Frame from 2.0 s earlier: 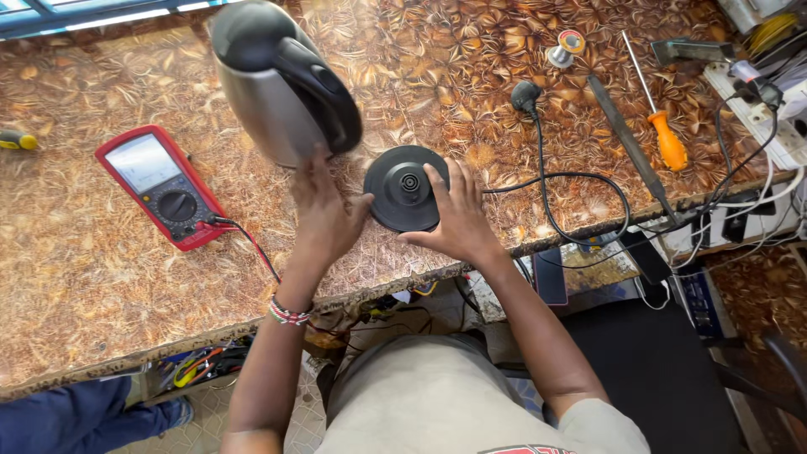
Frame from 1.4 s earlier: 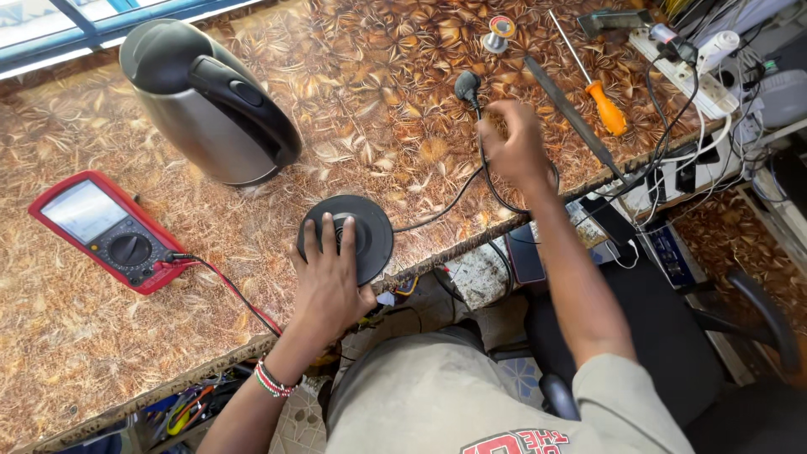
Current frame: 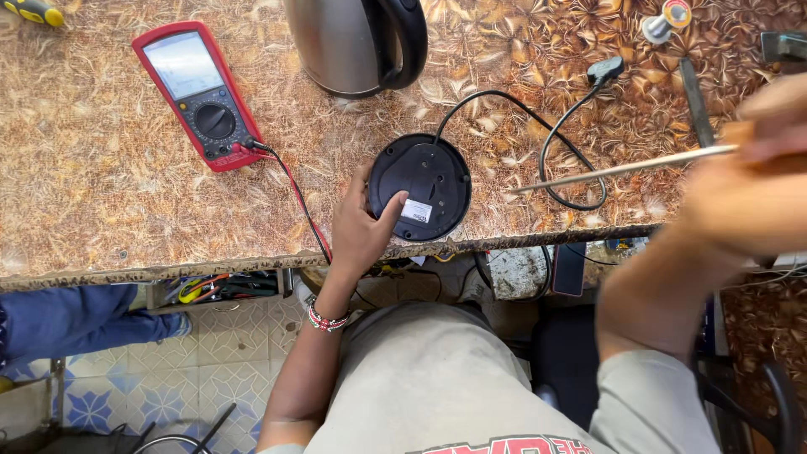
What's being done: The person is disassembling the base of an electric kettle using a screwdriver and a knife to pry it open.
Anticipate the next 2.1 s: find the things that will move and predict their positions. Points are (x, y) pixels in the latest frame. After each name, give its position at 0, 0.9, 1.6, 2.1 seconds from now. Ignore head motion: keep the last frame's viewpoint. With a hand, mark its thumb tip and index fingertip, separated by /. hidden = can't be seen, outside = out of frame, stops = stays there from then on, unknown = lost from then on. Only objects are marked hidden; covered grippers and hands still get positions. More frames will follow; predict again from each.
orange-handled screwdriver: hidden (564, 104) (580, 184) (480, 146)
left hand: (403, 198)/(381, 172) (389, 192)/(378, 169) (385, 184)/(376, 161) (380, 191)/(354, 159)

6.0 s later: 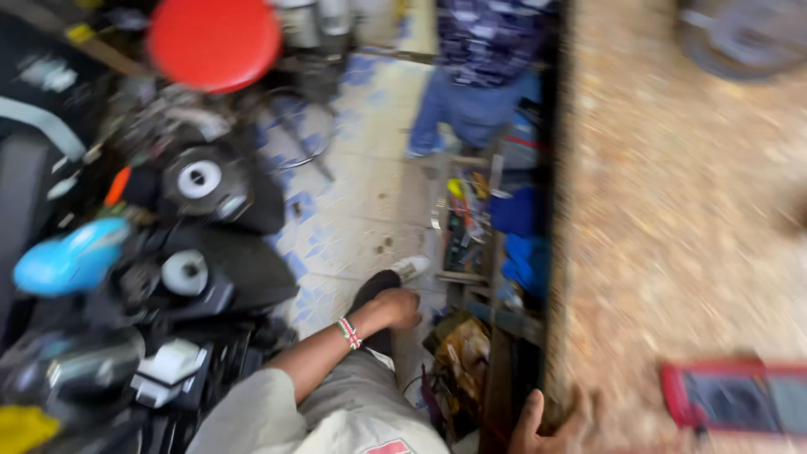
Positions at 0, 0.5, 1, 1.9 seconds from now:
left hand: (424, 324)/(411, 313) (359, 298)/(345, 302) (406, 301)/(394, 307) (456, 260)/(445, 256)
right hand: (542, 407)/(581, 398) (519, 255)/(510, 270) (543, 368)/(596, 367) (541, 353)/(585, 355)

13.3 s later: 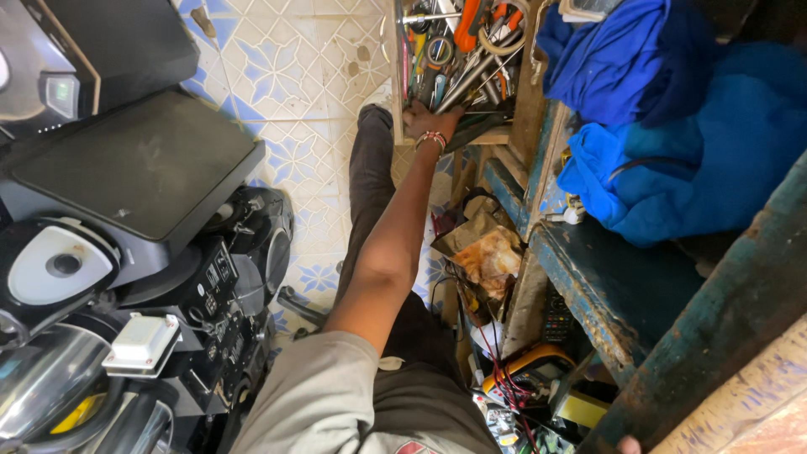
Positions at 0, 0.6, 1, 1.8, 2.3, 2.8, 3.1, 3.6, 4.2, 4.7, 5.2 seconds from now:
wooden tool drawer: (460, 63) (471, 20) (456, 52) stops
roll of masking tape: (502, 28) (502, 28) (502, 28) (502, 28) (502, 28) (502, 28) (502, 28) (502, 28) (492, 38) (441, 23) (405, 63)
left hand: (471, 110)/(414, 103) (439, 136)/(443, 132) (382, 90)/(400, 71) (298, 214)/(265, 172) (309, 253)/(258, 241) (321, 256)/(275, 257) (319, 254)/(271, 254) (318, 251)/(270, 249) (318, 250)/(269, 246) (319, 248)/(269, 242) (323, 247)/(274, 246)

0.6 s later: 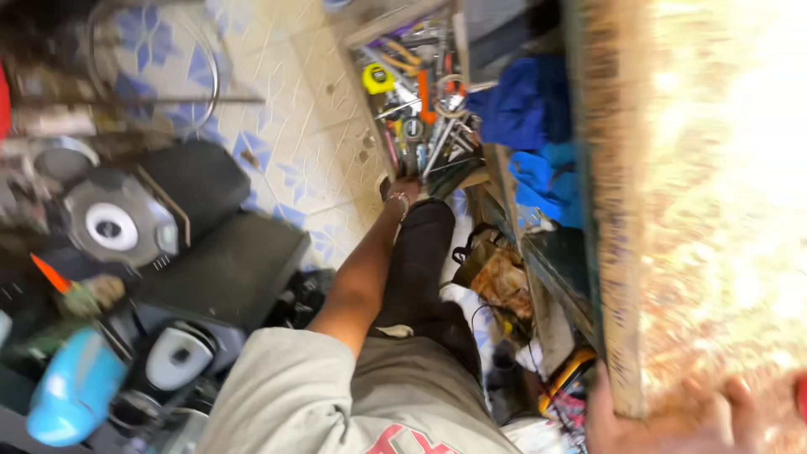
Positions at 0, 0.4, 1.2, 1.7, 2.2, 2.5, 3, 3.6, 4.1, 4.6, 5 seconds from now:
wooden tool drawer: (416, 107) (401, 136) stops
roll of masking tape: (449, 96) (449, 96) (449, 96) (449, 96) (449, 96) (449, 96) (449, 96) (441, 111) (400, 115) (384, 150) (389, 158)
left hand: (424, 191)/(428, 187) (361, 177)/(370, 160) (332, 281)/(305, 259) (352, 312)/(315, 314) (366, 314)/(332, 325) (364, 313)/(329, 324) (363, 311)/(327, 320) stops
right hand: (606, 379)/(698, 391) (620, 392)/(703, 410) (352, 271)/(359, 257) (365, 180)/(381, 160) (393, 186)/(404, 171) (424, 181)/(449, 172) (421, 145)/(453, 130) (435, 125)/(446, 122) (402, 128)/(412, 110) (376, 168)/(386, 161) (381, 176)/(384, 170)

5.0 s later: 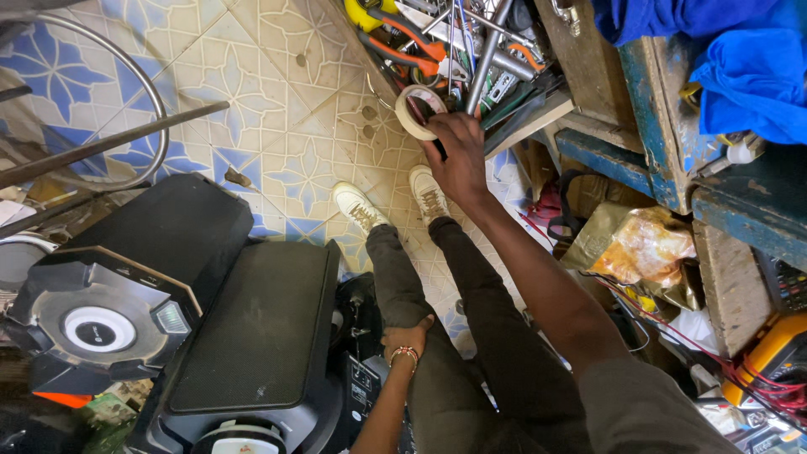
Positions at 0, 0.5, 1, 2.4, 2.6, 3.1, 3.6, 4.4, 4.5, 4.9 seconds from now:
roll of masking tape: (421, 112) (467, 101) hidden (445, 114) stops
dark-handled knife: hidden hidden hidden hidden hidden hidden hidden (524, 137) (539, 155) (645, 214)
left hand: (439, 319)/(393, 339) (439, 318)/(395, 338) (439, 319)/(391, 339) (435, 321)/(390, 341) (435, 321)/(389, 341) (434, 321)/(388, 340) (433, 321)/(388, 340) (434, 317)/(389, 336) (432, 316)/(388, 335) (436, 300)/(386, 313)
right hand: (422, 144)/(426, 133) (443, 132)/(452, 118) (422, 108)/(432, 75) (515, 87)/(525, 66) (511, 93)/(527, 66) (509, 84)/(515, 51) (507, 105)/(513, 92) (535, 167)/(546, 148) (547, 181)/(564, 163) (678, 221)/(637, 197)

